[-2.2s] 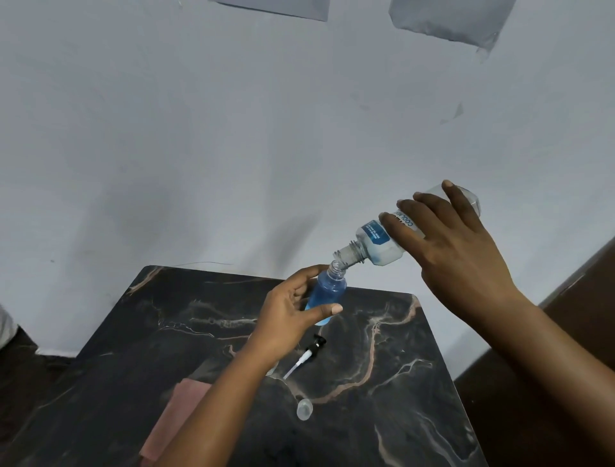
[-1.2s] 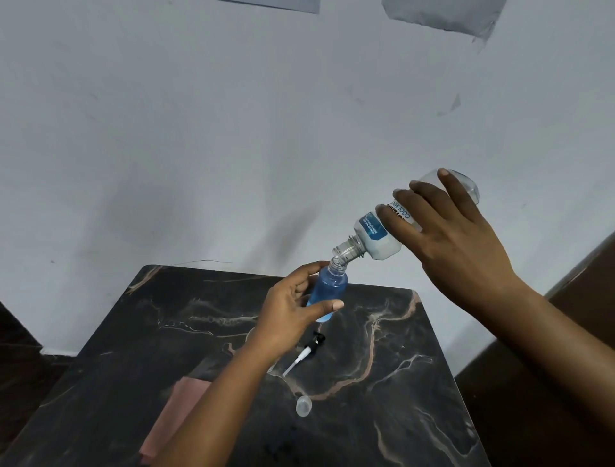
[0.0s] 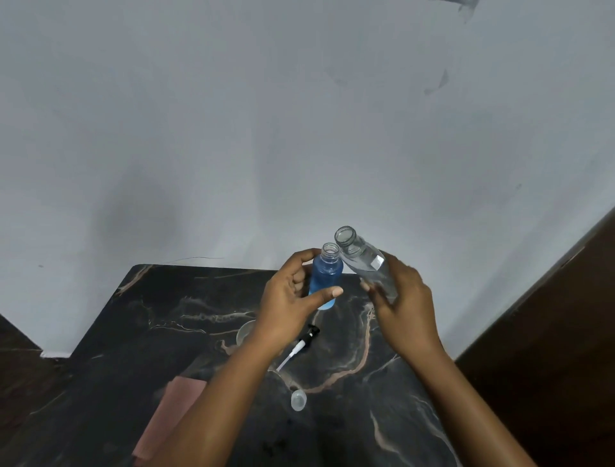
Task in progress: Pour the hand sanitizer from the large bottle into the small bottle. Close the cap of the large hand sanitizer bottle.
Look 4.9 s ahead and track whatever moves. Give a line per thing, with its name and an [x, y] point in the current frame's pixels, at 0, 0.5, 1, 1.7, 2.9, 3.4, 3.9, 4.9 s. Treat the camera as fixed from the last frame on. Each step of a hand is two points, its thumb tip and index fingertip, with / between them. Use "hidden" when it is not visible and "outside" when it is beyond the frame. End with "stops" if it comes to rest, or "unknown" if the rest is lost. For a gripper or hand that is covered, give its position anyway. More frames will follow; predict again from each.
large clear sanitizer bottle: [369, 264] [368, 307] [360, 336] [358, 337] [358, 337] [367, 329] [362, 287] [314, 274]
small blue bottle: [326, 276] [326, 320] [312, 354] [313, 355] stops
translucent bottle cap: [298, 400] [298, 400] [298, 400] [298, 400] [392, 367] [383, 322] [375, 259] [326, 237]
left hand: [339, 290]/[324, 253] [338, 334]/[324, 306] [321, 370]/[312, 347] [323, 376]/[313, 335] [380, 356]/[351, 309] [382, 342]/[363, 308] [376, 306]/[358, 243] [335, 294]/[303, 221]
right hand: [369, 286]/[371, 254] [357, 327]/[369, 305] [351, 355]/[362, 340] [352, 377]/[376, 356] [385, 378]/[393, 362] [380, 331]/[376, 305] [367, 267]/[366, 242] [314, 250]/[338, 231]

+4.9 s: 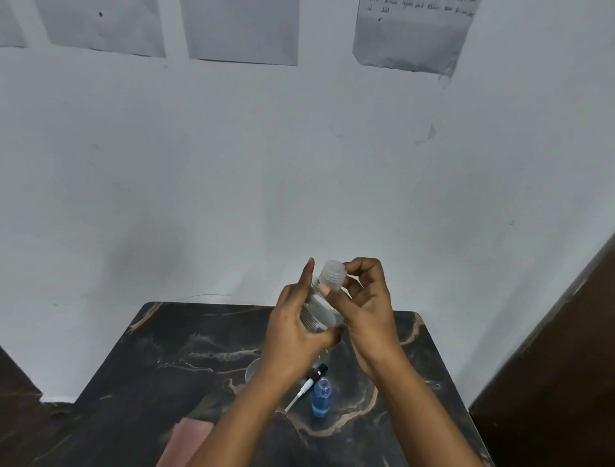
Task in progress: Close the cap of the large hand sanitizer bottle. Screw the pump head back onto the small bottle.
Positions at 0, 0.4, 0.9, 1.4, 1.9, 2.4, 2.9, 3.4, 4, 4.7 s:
large clear sanitizer bottle: [322, 308] [318, 308] [315, 310] [315, 310] [334, 313] [381, 306] [397, 307] [402, 310] [393, 311] [393, 311]
translucent bottle cap: [332, 273] [326, 275] [328, 279] [326, 279] [346, 288] [377, 277] [397, 288] [404, 295] stops
left hand: [342, 328]/[311, 259] [338, 329]/[307, 259] [334, 327]/[305, 262] [332, 331]/[303, 264] [353, 318]/[319, 258] [397, 325]/[377, 283] [404, 321]/[384, 282] [398, 323]/[388, 293] [368, 342]/[369, 328] [334, 413]/[312, 375]
right hand: [321, 286]/[343, 268] [333, 276]/[337, 256] [312, 279]/[330, 266] [319, 282]/[319, 267] [325, 297]/[332, 272] [379, 331]/[377, 309] [396, 327]/[395, 317] [399, 317]/[395, 325] [395, 335]/[405, 334] [324, 376]/[316, 365]

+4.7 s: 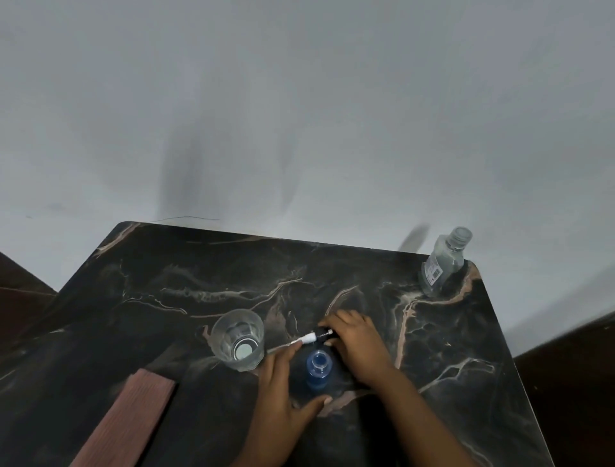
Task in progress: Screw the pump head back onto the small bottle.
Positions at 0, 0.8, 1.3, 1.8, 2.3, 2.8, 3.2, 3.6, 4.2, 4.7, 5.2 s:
small blue bottle: [319, 369] [312, 337] [290, 320] [277, 323] [273, 314] [253, 300] [248, 287] [268, 283] [269, 297] [278, 315] [286, 321]
black pump head with white tube: [324, 334] [504, 295] [382, 203] [265, 264] [231, 266] [250, 241] [259, 211] [264, 205] [265, 225] [288, 234] [305, 249]
left hand: [330, 401]/[306, 343] [332, 364]/[325, 325] [316, 355]/[304, 293] [303, 361]/[289, 295] [304, 352]/[287, 289] [287, 340]/[276, 287] [278, 324]/[278, 270] [303, 312]/[289, 261] [310, 327]/[302, 269] [320, 348]/[315, 292] [332, 351]/[318, 304]
right hand: [326, 338]/[318, 322] [542, 289]/[526, 280] [368, 134]/[382, 163] [229, 222]/[250, 213] [203, 262]/[231, 154] [213, 287]/[264, 180] [229, 260]/[254, 202] [242, 236]/[251, 179] [220, 267]/[274, 210] [240, 282]/[302, 230] [251, 286]/[307, 235]

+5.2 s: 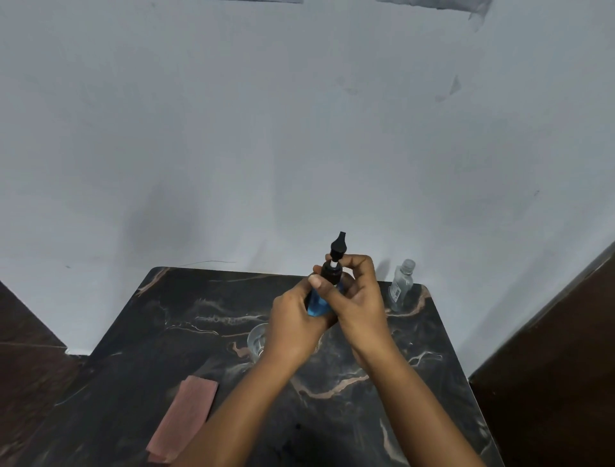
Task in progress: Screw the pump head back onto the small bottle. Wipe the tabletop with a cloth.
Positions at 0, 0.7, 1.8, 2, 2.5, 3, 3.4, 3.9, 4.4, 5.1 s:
small blue bottle: [320, 299] [329, 302] [325, 383] [324, 399] [317, 407] stops
black pump head with white tube: [333, 263] [346, 265] [334, 363] [330, 378] [322, 390] stops
clear drinking glass: [258, 342] [258, 342] [258, 342] [258, 342] [258, 342] [258, 342] [265, 346] [234, 300] [207, 274] [210, 278]
left hand: [342, 308]/[334, 289] [338, 299]/[342, 284] [337, 395]/[337, 362] [334, 410]/[328, 380] [326, 409]/[317, 398] [277, 397]/[252, 372] [281, 356]/[250, 318] [244, 305]/[222, 282] [216, 281]/[202, 262] [239, 308]/[228, 285]
right hand: [314, 278]/[331, 260] [328, 274]/[340, 263] [329, 377]/[322, 357] [328, 391]/[321, 373] [326, 402]/[317, 378] [346, 343]/[338, 325] [273, 362]/[267, 326] [226, 310]/[234, 279] [199, 280]/[209, 255] [242, 259]/[244, 243]

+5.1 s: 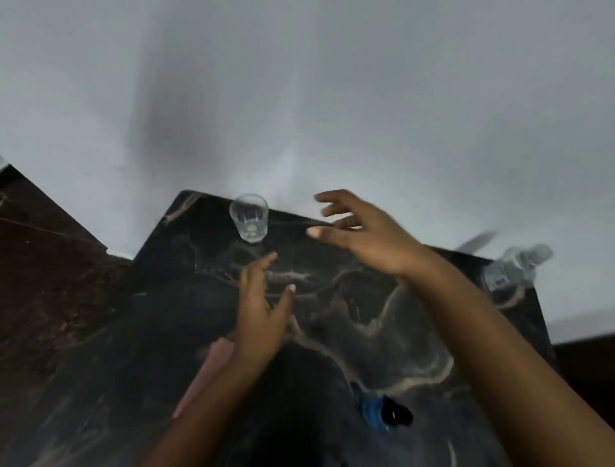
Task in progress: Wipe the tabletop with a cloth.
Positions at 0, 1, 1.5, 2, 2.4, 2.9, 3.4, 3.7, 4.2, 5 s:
folded pink cloth: [206, 376] [206, 376] [206, 376] [206, 376] [206, 376] [206, 376] [206, 376] [206, 376] [219, 367] [287, 376]
left hand: [291, 288]/[280, 254] [378, 440]/[381, 398] [384, 454]/[386, 411] [391, 440]/[372, 406] [399, 443]/[371, 406] [386, 440]/[381, 413] [387, 445]/[381, 415] outside [225, 402]/[214, 375] [275, 464]/[278, 457]
right hand: [309, 229]/[312, 198] [403, 430]/[386, 403] [402, 429]/[385, 412] [396, 428]/[383, 419] [401, 428]/[385, 417] [396, 428]/[386, 417] [398, 427]/[386, 420] [411, 440]/[400, 412] [441, 441]/[470, 432] [304, 439]/[290, 399]

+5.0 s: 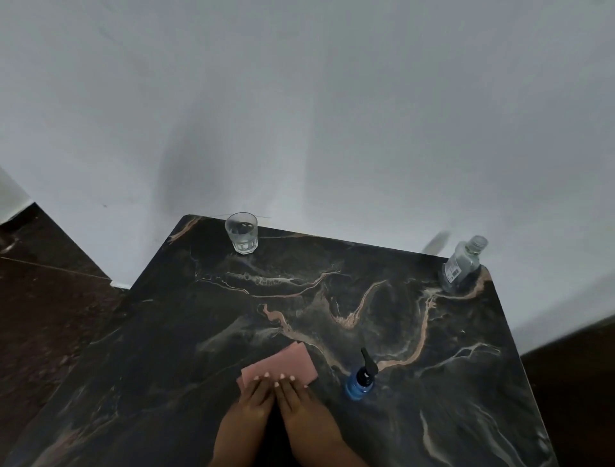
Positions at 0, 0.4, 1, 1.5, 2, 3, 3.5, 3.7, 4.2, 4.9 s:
folded pink cloth: [279, 370] [289, 316] [272, 342] [289, 320] [243, 358] [268, 412] [325, 320] [305, 358] [290, 409] [259, 359]
left hand: [265, 425]/[268, 427] [276, 335]/[288, 313] [208, 417]/[192, 357] [207, 421]/[195, 359] [204, 414]/[195, 354] [210, 416]/[198, 358] stops
right hand: [289, 403]/[278, 374] [293, 346]/[291, 318] [273, 355]/[263, 336] [295, 330]/[289, 309] [226, 404]/[232, 370] outside/[249, 435] [313, 341]/[316, 313] [294, 391]/[294, 354] [283, 451]/[271, 420] [243, 396]/[246, 360]

